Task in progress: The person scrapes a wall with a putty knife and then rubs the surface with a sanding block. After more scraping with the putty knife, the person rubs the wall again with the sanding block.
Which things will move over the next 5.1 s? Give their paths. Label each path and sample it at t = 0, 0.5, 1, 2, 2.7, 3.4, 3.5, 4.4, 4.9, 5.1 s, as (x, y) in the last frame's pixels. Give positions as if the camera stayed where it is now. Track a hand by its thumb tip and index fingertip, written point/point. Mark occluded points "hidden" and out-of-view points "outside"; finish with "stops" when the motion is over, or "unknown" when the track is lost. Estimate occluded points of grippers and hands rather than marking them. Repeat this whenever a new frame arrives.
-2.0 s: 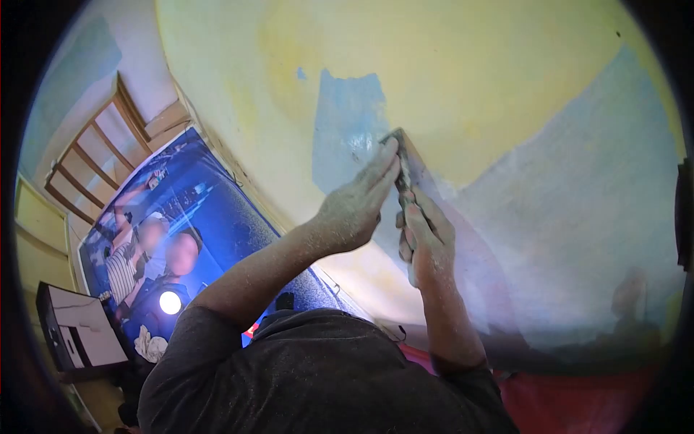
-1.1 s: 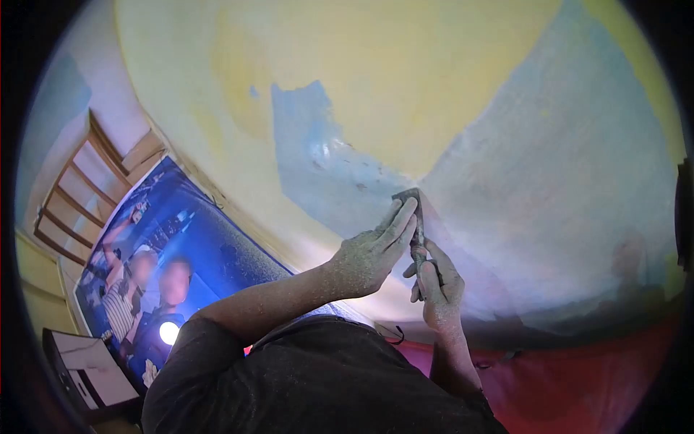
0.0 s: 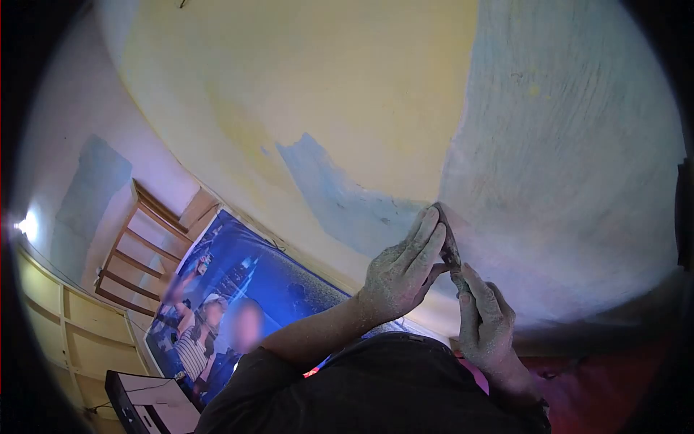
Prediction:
metal putty knife: (451, 256) (460, 256) (460, 253) (460, 257) (453, 253) (437, 244) (443, 253) (425, 244) (427, 249) (417, 240)
left hand: (438, 268)/(439, 224) (442, 261)/(442, 218) (442, 256)/(443, 216) (439, 255)/(444, 218) (435, 255)/(436, 219) (423, 246)/(421, 211) (426, 251)/(427, 218) (412, 244)/(410, 208) (412, 248)/(410, 214) (406, 244)/(402, 208)
right hand: (465, 296)/(468, 264) (472, 294)/(475, 259) (472, 291)/(477, 259) (470, 291)/(473, 261) (463, 289)/(465, 260) (450, 282)/(451, 250) (452, 289)/(455, 258) (435, 280)/(439, 247) (434, 284)/(436, 252) (428, 279)/(430, 246)

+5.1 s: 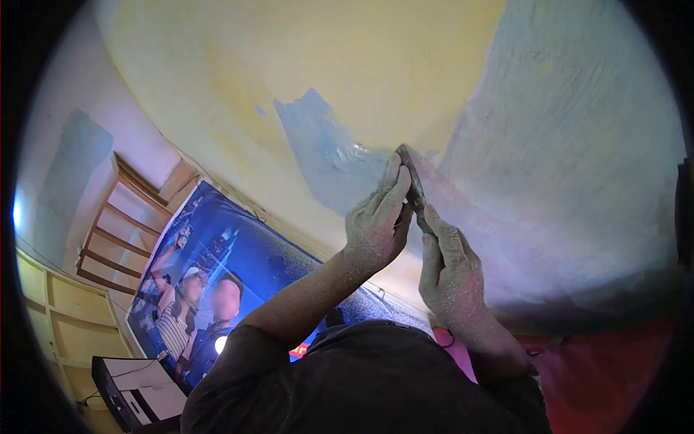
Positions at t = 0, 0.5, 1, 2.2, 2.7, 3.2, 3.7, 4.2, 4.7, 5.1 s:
metal putty knife: (419, 203) (417, 208) (409, 205) (403, 206) (388, 194) (353, 169) (417, 212) (452, 230) (458, 225) (454, 219)
left hand: (405, 208)/(404, 170) (401, 209)/(402, 172) (395, 206)/(395, 170) (394, 205)/(386, 169) (380, 193)/(368, 158) (347, 164)/(334, 132) (402, 215)/(400, 172) (435, 226)/(440, 181) (434, 221)/(442, 177) (438, 219)/(448, 182)
right hand: (430, 243)/(433, 209) (424, 243)/(429, 208) (418, 242)/(420, 209) (406, 238)/(411, 205) (392, 228)/(395, 195) (359, 197)/(358, 163) (421, 246)/(426, 215) (465, 255)/(452, 223) (463, 257)/(465, 219) (461, 249)/(461, 214)

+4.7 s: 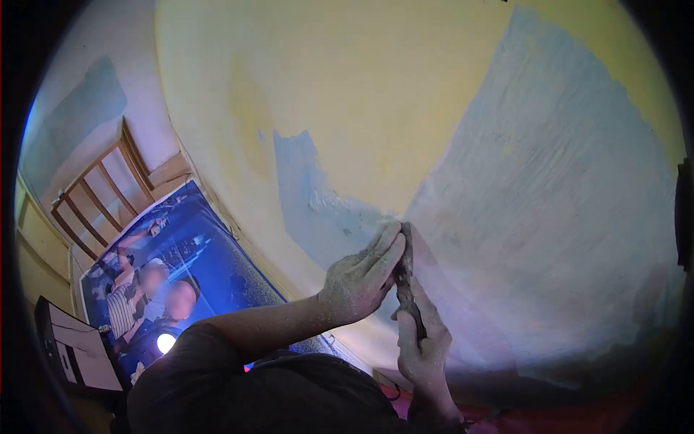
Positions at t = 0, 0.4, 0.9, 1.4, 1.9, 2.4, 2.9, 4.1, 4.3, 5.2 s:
metal putty knife: (404, 282) (402, 276) (399, 277) (401, 275) (399, 281) (403, 275) (409, 284) (405, 275) (401, 284) (386, 278)
left hand: (384, 275)/(398, 237) (389, 274)/(403, 242) (388, 275)/(403, 241) (387, 270)/(403, 232) (388, 276)/(404, 237) (391, 272)/(406, 229) (396, 277)/(413, 235) (395, 274)/(408, 228) (391, 276)/(403, 235) (377, 274)/(388, 234)
right hand: (404, 312)/(413, 279) (403, 305)/(410, 273) (402, 307)/(408, 277) (402, 302)/(409, 271) (402, 302)/(412, 270) (404, 302)/(411, 271) (411, 305)/(420, 272) (408, 304)/(416, 271) (403, 308)/(410, 274) (388, 304)/(395, 272)

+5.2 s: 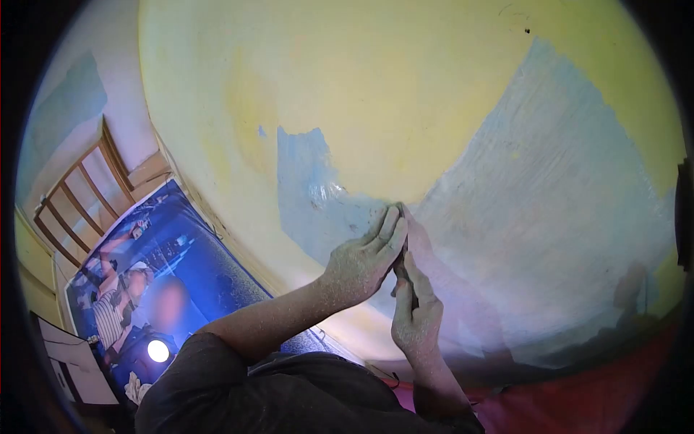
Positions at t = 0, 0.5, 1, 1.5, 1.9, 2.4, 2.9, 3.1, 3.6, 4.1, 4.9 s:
metal putty knife: (400, 260) (389, 278) (389, 263) (460, 286) (457, 258) (455, 261) (456, 261) (484, 272) (480, 269) (474, 268) (472, 267)
dark rolled sandpaper block: hidden hidden (292, 273) (286, 192) (314, 151) (317, 145) (379, 206) (423, 214) (362, 216) (300, 155) (307, 171)
left hand: (389, 258)/(401, 220) (362, 278)/(366, 240) (284, 237)/(292, 250) (297, 185)/(287, 177) (317, 161)/(304, 132) (318, 155)/(311, 140) (375, 216)/(378, 196) (409, 226)/(423, 207) (353, 221)/(362, 210) (302, 168)/(296, 153) (307, 181)/(306, 165)
right hand: (403, 284)/(408, 255) (397, 305)/(399, 277) (394, 287)/(401, 271) (454, 299)/(470, 282) (465, 285)/(478, 270) (461, 284)/(474, 270) (463, 287)/(475, 271) (470, 293)/(489, 278) (471, 292)/(489, 274) (468, 291)/(486, 275) (465, 289)/(483, 276)

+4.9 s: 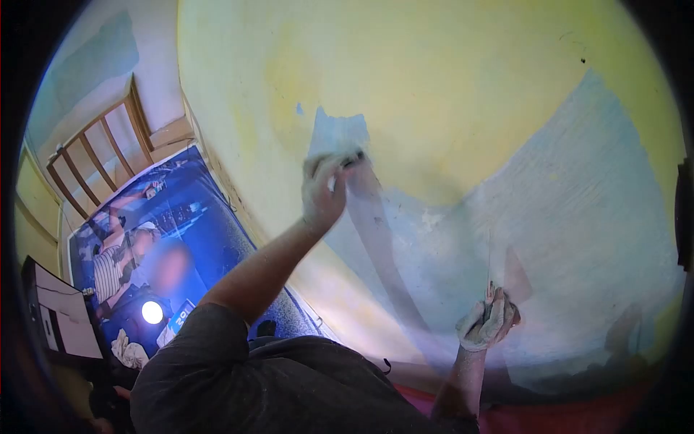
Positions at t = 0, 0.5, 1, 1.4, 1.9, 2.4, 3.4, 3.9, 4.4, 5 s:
metal putty knife: (490, 283) (489, 287) (484, 290) (436, 268) (435, 269) (438, 262) (437, 254) (436, 253) (430, 262) (427, 260)
dark rolled sandpaper block: (346, 162) (343, 212) (379, 263) (382, 270) (408, 275) (404, 274) (403, 267) (404, 267) (401, 275) (399, 276)
left hand: (344, 171)/(346, 155) (348, 219)/(344, 209) (377, 273)/(379, 258) (382, 263)/(399, 244) (405, 268)/(434, 235) (403, 264)/(436, 229) (401, 254)/(434, 220) (401, 255)/(433, 220) (399, 263)/(432, 228) (397, 265)/(427, 226)
right hand: (480, 303)/(498, 293) (481, 305)/(498, 294) (478, 310)/(491, 296) (437, 300)/(447, 280) (435, 307)/(451, 276) (441, 289)/(448, 263) (440, 278)/(448, 254) (440, 281)/(447, 257) (434, 291)/(441, 268) (430, 289)/(438, 265)

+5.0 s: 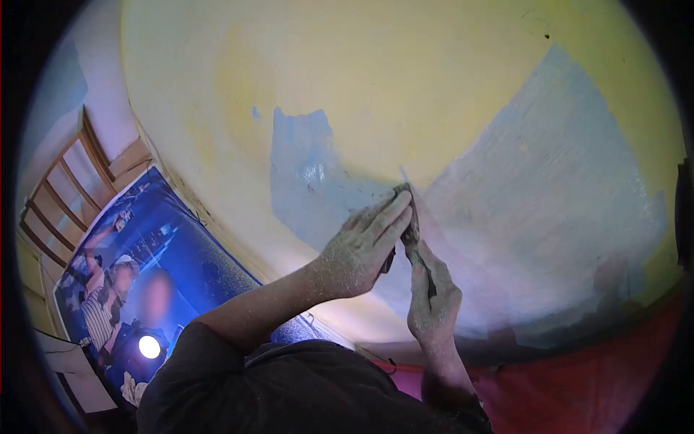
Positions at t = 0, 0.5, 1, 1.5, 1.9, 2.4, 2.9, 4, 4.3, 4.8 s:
metal putty knife: (411, 241) (406, 237) (402, 239) (401, 242) (401, 240) (399, 241) (399, 241) (392, 237) (394, 241) (387, 239)
dark rolled sandpaper block: (387, 261) (382, 258) (379, 259) (381, 258) (381, 260) (376, 271) (380, 264) (375, 257) (375, 261) (372, 263)
left hand: (382, 251)/(405, 208) (379, 247)/(402, 207) (374, 247)/(398, 207) (374, 249)/(400, 205) (370, 249)/(398, 203) (370, 263)/(391, 223) (376, 256)/(394, 215) (367, 252)/(388, 206) (370, 252)/(389, 212) unknown
right hand: (419, 268)/(422, 244) (413, 268)/(416, 244) (408, 268)/(413, 243) (406, 270)/(415, 243) (404, 267)/(412, 241) (404, 274)/(411, 250) (406, 269)/(411, 245) (395, 268)/(405, 240) (395, 271)/(406, 243) (388, 271)/(398, 243)

